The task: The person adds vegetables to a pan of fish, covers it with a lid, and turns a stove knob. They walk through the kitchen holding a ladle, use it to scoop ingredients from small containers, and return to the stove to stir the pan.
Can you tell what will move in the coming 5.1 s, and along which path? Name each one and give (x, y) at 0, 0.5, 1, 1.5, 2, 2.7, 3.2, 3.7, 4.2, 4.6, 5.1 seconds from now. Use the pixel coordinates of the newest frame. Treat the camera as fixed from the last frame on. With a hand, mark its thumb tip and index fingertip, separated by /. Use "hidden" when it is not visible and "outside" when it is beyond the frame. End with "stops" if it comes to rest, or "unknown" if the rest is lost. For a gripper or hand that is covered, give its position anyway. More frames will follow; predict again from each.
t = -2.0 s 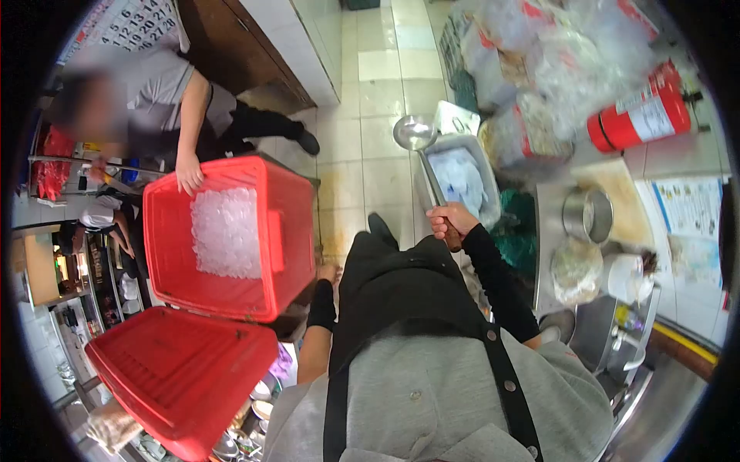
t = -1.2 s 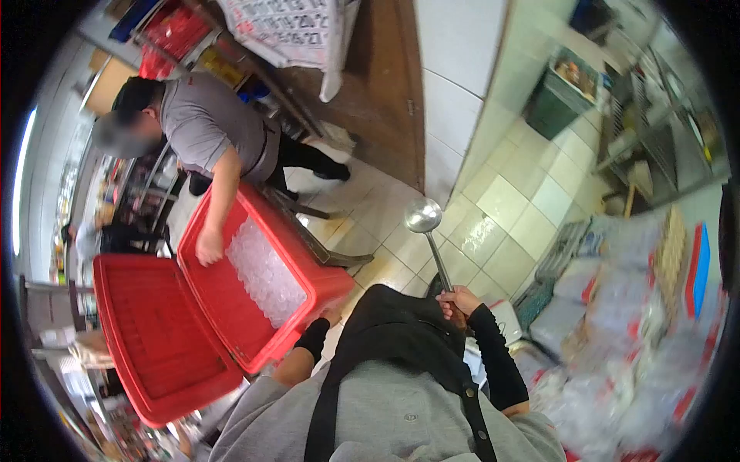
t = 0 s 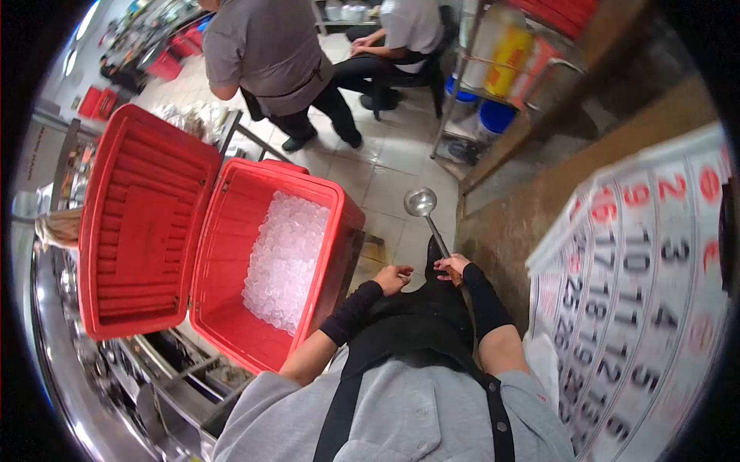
steel ladle with wooden handle: (432, 228) (376, 136) (324, 79) (293, 42) (248, 29) (194, 41) (159, 55) (140, 61) (122, 77) (109, 91) (105, 99)
left hand: (408, 280)/(411, 270) (366, 171)/(366, 168) (307, 111)/(308, 113) (284, 120)/(288, 119) (264, 76)/(267, 78) (208, 71)/(210, 75) (178, 79)/(179, 81) (148, 91)/(149, 93) (134, 106)/(136, 106) (129, 117)/(129, 119) (114, 121)/(115, 122)
right hand: (439, 266)/(437, 264) (402, 155)/(401, 157) (340, 87)/(339, 89) (305, 47)/(305, 49) (258, 28)/(258, 31) (202, 37)/(202, 38) (165, 51)/(165, 51) (145, 58)/(145, 59) (127, 74)/(126, 74) (112, 88)/(112, 89) (107, 96)/(107, 96)

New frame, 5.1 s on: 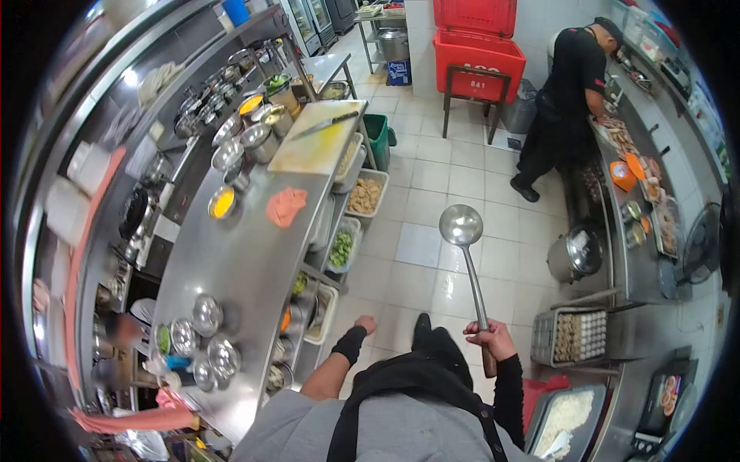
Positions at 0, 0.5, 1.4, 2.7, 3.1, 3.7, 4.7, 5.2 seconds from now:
steel ladle with wooden handle: (473, 277) (423, 93) (381, 27) (292, 14) (269, 20) (225, 49) stops
left hand: (372, 321)/(372, 322) (361, 251)/(363, 256) (380, 38)/(384, 42) (300, 45)/(301, 46) (295, 66)/(298, 65) (293, 61)/(295, 63) stops
right hand: (473, 338)/(473, 329) (435, 115)/(434, 113) (392, 30)/(391, 31) (302, 13)/(303, 12) (278, 19)/(279, 19) (232, 49)/(234, 48) stops

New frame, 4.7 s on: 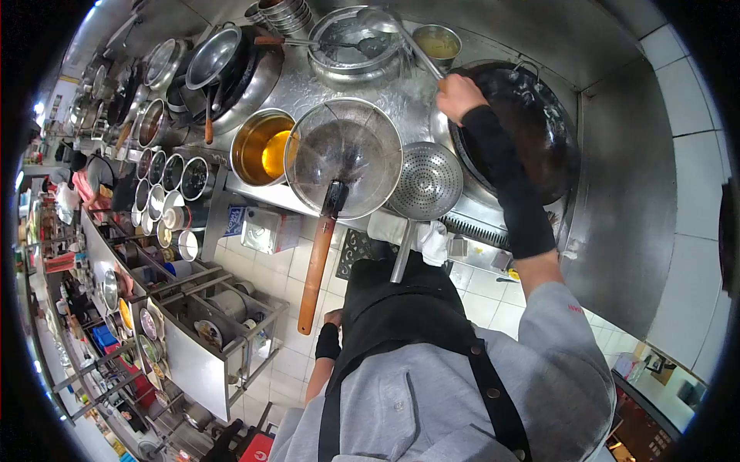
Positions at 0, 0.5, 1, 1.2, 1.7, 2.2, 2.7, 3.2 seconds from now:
steel ladle with wooden handle: (414, 49) (393, 60) (501, 26) (516, 30) (404, 58) (431, 63) (514, 60) (604, 172)
left hand: (341, 314)/(345, 311) (336, 323)/(339, 319) (341, 309)/(344, 306) (340, 303)/(342, 298) (340, 307)/(342, 303) (352, 326)/(350, 324) (349, 303)/(347, 305) (355, 305)/(356, 305)
right hand: (442, 96)/(447, 97) (408, 78)/(424, 84) (499, 61)/(502, 67) (518, 79)/(521, 79) (407, 92)/(411, 94) (449, 103)/(464, 105) (526, 130)/(530, 128) (576, 227)/(583, 225)

